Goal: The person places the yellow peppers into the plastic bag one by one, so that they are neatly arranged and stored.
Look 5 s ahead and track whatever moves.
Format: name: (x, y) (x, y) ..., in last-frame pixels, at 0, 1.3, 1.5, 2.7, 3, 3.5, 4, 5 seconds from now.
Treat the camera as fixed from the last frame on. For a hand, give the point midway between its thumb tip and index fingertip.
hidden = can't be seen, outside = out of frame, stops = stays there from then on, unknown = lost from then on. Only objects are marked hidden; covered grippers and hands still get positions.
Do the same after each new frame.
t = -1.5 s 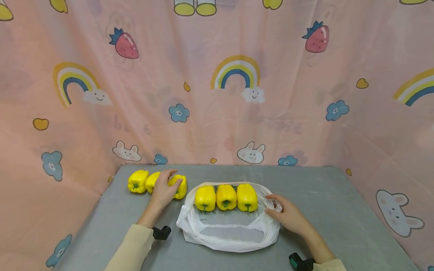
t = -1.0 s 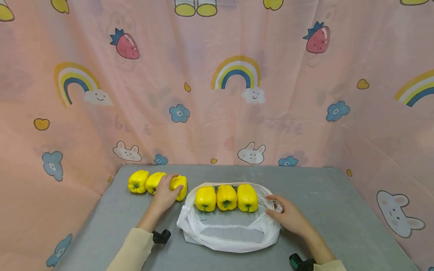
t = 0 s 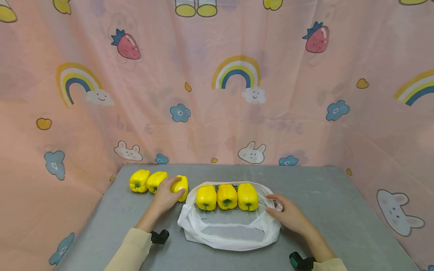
yellow bell pepper: (179, 188) (184, 181) (188, 182) (218, 197) (225, 202) (235, 211) (241, 222) (252, 226)
left hand: (190, 183) (195, 177) (200, 179) (229, 193) (237, 199) (246, 206) (253, 216) (259, 217)

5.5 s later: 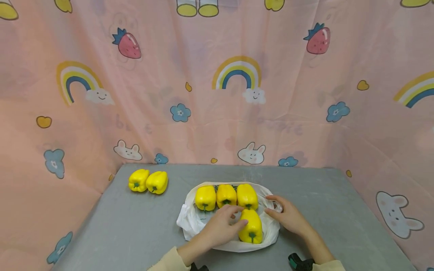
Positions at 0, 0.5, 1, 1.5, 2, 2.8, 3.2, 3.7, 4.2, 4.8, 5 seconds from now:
left hand: (253, 214) (241, 207) (222, 195) (200, 182) (185, 176) (168, 172) (164, 171) (164, 174) (166, 177) (170, 178) (171, 179)

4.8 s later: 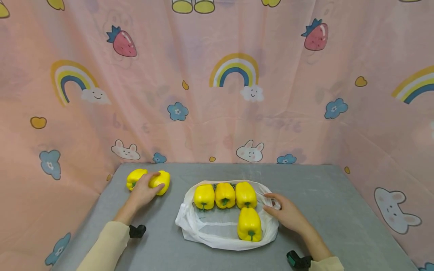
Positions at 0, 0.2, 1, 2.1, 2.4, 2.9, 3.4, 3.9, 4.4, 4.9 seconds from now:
yellow bell pepper: (160, 183) (161, 183) (170, 183) (181, 178) (187, 179) (196, 183) (206, 193) (214, 206) (219, 217) (221, 223)
left hand: (168, 178) (170, 178) (179, 179) (190, 175) (195, 176) (204, 181) (215, 190) (223, 202) (228, 211) (231, 216)

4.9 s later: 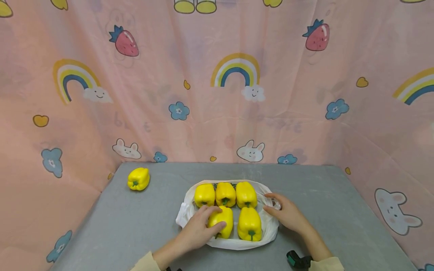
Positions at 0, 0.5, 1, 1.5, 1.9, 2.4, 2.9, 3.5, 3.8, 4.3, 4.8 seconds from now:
left hand: (231, 215) (235, 216) (236, 215) (225, 208) (215, 202) (202, 192) (190, 186) (175, 178) (168, 175) (156, 171) (147, 168)

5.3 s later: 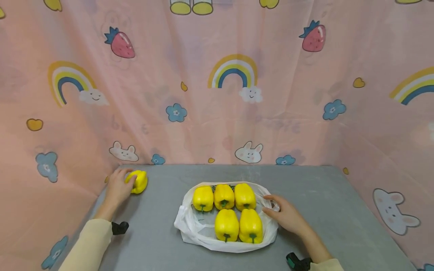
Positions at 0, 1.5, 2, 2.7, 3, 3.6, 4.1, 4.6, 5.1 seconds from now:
yellow bell pepper: (137, 181) (140, 183) (150, 184) (161, 183) (164, 182) (173, 183) (180, 187) (188, 194) (193, 202)
left hand: (142, 172) (151, 176) (160, 177) (172, 179) (175, 177) (183, 179) (191, 184) (199, 190) (205, 198)

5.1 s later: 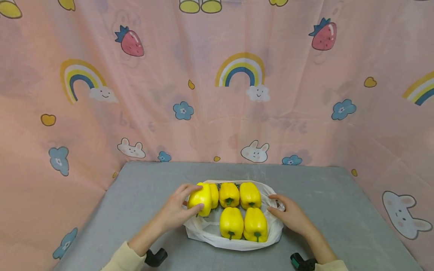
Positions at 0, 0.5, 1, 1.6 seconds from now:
yellow bell pepper: (199, 199) (203, 211) (205, 218) (207, 219)
left hand: (210, 196) (214, 204) (216, 211) (216, 212)

